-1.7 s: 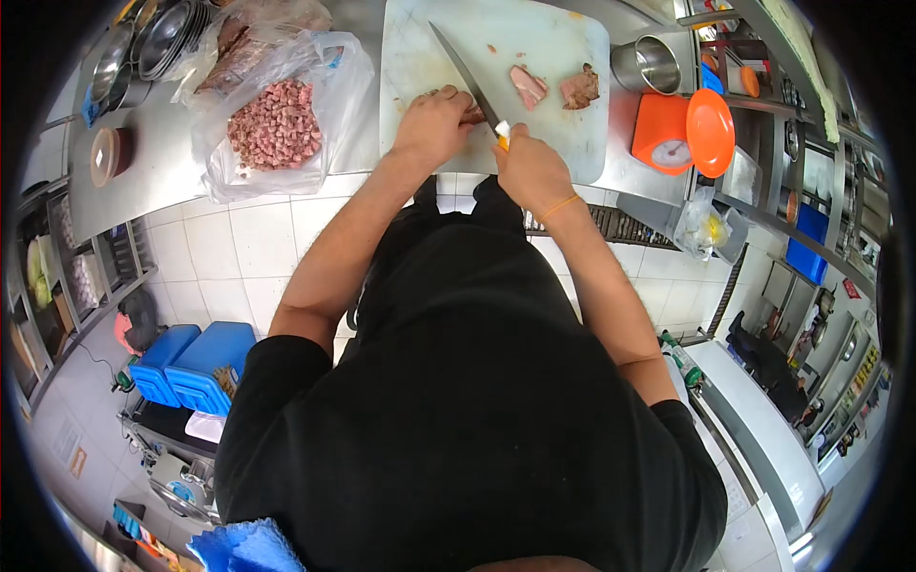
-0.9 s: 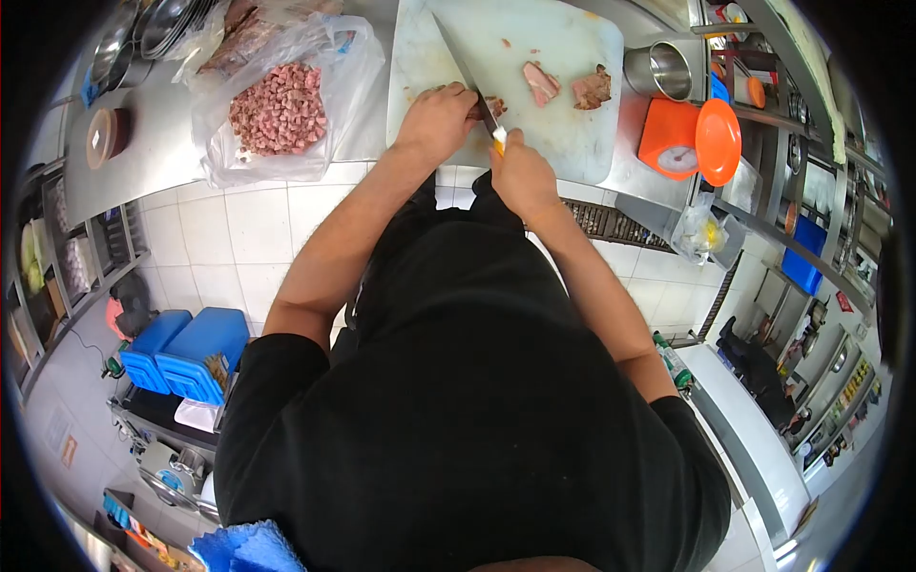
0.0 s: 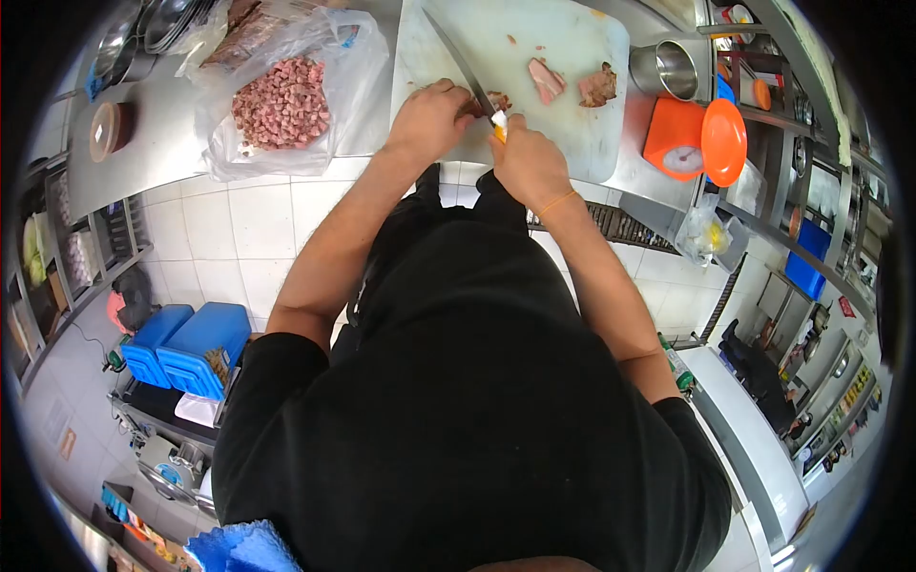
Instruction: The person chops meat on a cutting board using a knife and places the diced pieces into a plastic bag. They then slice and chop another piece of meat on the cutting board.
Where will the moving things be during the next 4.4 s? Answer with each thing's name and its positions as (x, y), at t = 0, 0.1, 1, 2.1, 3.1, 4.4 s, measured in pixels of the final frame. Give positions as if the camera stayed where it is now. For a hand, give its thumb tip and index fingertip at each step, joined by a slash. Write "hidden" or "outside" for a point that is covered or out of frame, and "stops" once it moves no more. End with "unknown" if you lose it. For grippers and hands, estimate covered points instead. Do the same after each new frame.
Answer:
yellow-handled knife: (475, 86) (476, 91) (465, 85) (502, 161) (387, 137) (572, 159)
small portion of chopped meat: (490, 103) (489, 104) (490, 104) hidden (279, 87) hidden
pink piece of meat: (545, 80) (545, 80) (545, 80) (545, 80) (545, 80) (519, 83)
left hand: (467, 119)/(467, 104) (464, 116)/(462, 102) (458, 121)/(460, 106) (509, 101)/(515, 76) (259, 85)/(253, 69) (452, 95)/(452, 84)
right hand: (492, 142)/(516, 134) (494, 147)/(518, 142) (473, 137)/(498, 132) (497, 191)/(505, 199) (428, 186)/(457, 179) (576, 207)/(596, 211)

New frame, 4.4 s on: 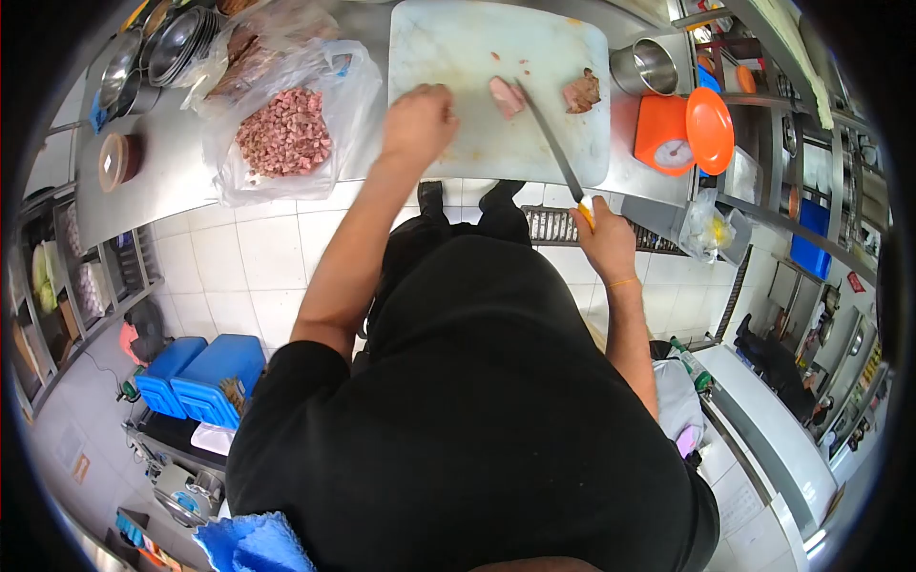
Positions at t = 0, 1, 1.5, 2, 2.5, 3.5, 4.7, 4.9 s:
yellow-handled knife: (564, 164) (518, 120) (497, 110) (484, 86) (474, 79) (477, 96) (473, 97) (493, 96)
pink piece of meat: (507, 97) (482, 111) stops
left hand: (444, 114)/(443, 103) (473, 106)/(473, 91) (470, 106)/(470, 94) (468, 106)/(469, 94) (467, 107)/(466, 94) (465, 109)/(466, 97) (472, 126)/(469, 121) (473, 125)/(471, 116)
right hand: (573, 210)/(593, 213) (535, 166)/(557, 166) (519, 160)/(537, 157) (504, 128)/(524, 122) (492, 128)/(513, 120) (491, 146)/(511, 140) (488, 145)/(508, 137) (510, 152)/(532, 145)

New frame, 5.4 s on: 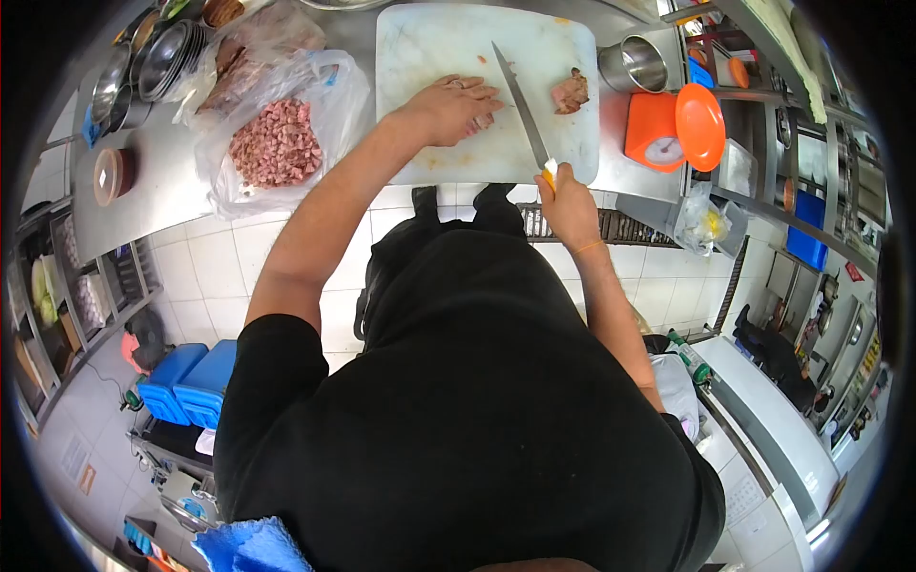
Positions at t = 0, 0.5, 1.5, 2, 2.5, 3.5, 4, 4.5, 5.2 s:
yellow-handled knife: (531, 129) (524, 141) (493, 116) (475, 96) (488, 116) (463, 99) (473, 112) (458, 96) (454, 105)
pink piece of meat: (479, 117) (485, 117) (475, 107) (471, 106) (467, 103) (465, 100) (465, 102) (475, 98) (467, 101)
left hand: (464, 124)/(497, 104) (481, 130)/(480, 113) (474, 112)/(471, 105) (471, 109)/(468, 105) (465, 113)/(463, 104) (457, 116)/(456, 106) (453, 116)/(452, 104) (454, 117)/(454, 111) (449, 119)/(449, 111)
right hand: (537, 177)/(558, 178) (532, 188)/(553, 188) (512, 164)/(533, 161) (493, 143)/(513, 137) (513, 166)/(533, 159) (486, 146)/(503, 140) (499, 158)/(517, 148) (481, 141)/(497, 132) (480, 148)/(495, 141)

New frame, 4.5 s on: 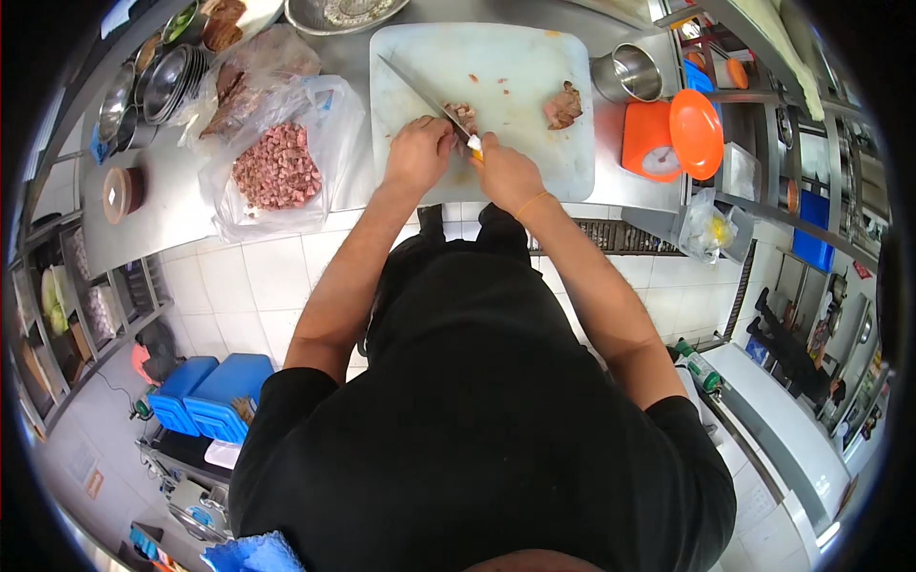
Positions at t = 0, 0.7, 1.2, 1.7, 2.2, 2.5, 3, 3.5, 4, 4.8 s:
yellow-handled knife: (449, 117) (446, 126) (450, 136) (442, 129) (431, 121) (428, 123) (503, 139) (533, 144) (516, 182) (463, 191)
pink piece of meat: (459, 122) (452, 126) (448, 128) (447, 128) (446, 125) (447, 128) (457, 138) (457, 138) (457, 138) (342, 146)
left hand: (447, 138)/(447, 132) (442, 140)/(441, 133) (439, 141)/(436, 135) (433, 147)/(432, 137) (428, 145)/(430, 138) (428, 145)/(429, 140) (429, 138)/(429, 123) (460, 112)/(446, 85) (443, 107)/(432, 82) (452, 131)/(455, 111)
right hand: (474, 161)/(490, 152) (474, 168)/(488, 160) (483, 183)/(497, 173) (469, 175)/(490, 164) (458, 168)/(478, 150) (453, 172)/(472, 155) (507, 187)/(523, 184) (541, 197)/(557, 196) (532, 231)/(548, 225) (461, 217)/(469, 222)

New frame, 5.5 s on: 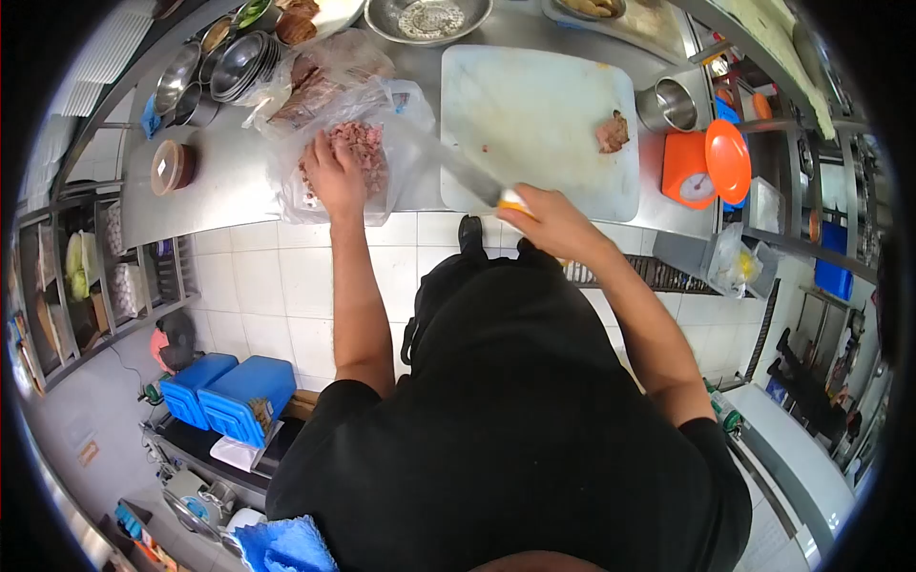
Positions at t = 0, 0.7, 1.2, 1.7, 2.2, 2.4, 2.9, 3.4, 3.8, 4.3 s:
yellow-handled knife: (469, 174) (558, 165) (521, 193) (507, 199) (501, 199) (482, 194) (614, 173) (643, 220) (644, 229) (609, 202)
browned chunk of meat: (613, 133) (613, 133) (613, 133) (613, 133) (613, 133) (613, 133) (613, 133) (613, 133) (567, 151) (545, 152)
left hand: (341, 141)/(326, 133) (490, 155)/(485, 148) (449, 167)/(440, 150) (458, 160)/(451, 149) (442, 152)/(437, 147) (375, 143)/(370, 141) (417, 148)/(412, 131) (628, 161)/(622, 121) (565, 163)/(591, 146) (552, 158)/(557, 136)
right hand: (500, 211)/(519, 209) (560, 207)/(576, 213) (539, 232)/(548, 242) (526, 237)/(535, 250) (530, 242)/(544, 247) (510, 232)/(537, 228) (613, 221)/(616, 235) (635, 257)/(634, 272) (640, 263)/(640, 277) (617, 249)/(626, 245)

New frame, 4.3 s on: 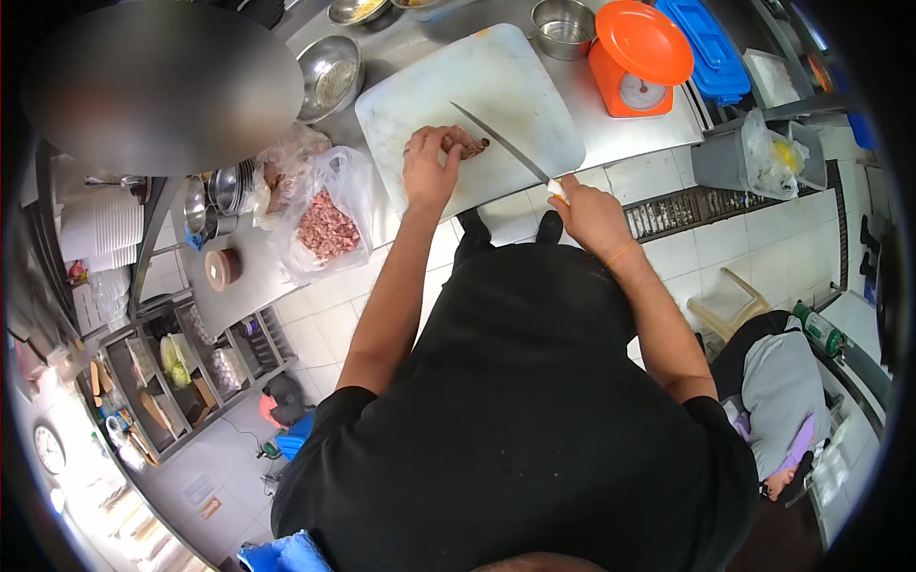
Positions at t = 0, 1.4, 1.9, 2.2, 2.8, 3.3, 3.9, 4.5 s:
yellow-handled knife: (524, 160) (505, 164) (506, 164) (517, 171) (530, 177) (514, 170) (498, 164) (486, 155)
right hand: (554, 201)/(569, 192) (546, 200)/(551, 193) (553, 199)/(551, 189) (566, 212)/(565, 202) (571, 220)/(577, 210) (551, 208)/(563, 198) (545, 197)/(545, 190) (529, 183)/(532, 180)

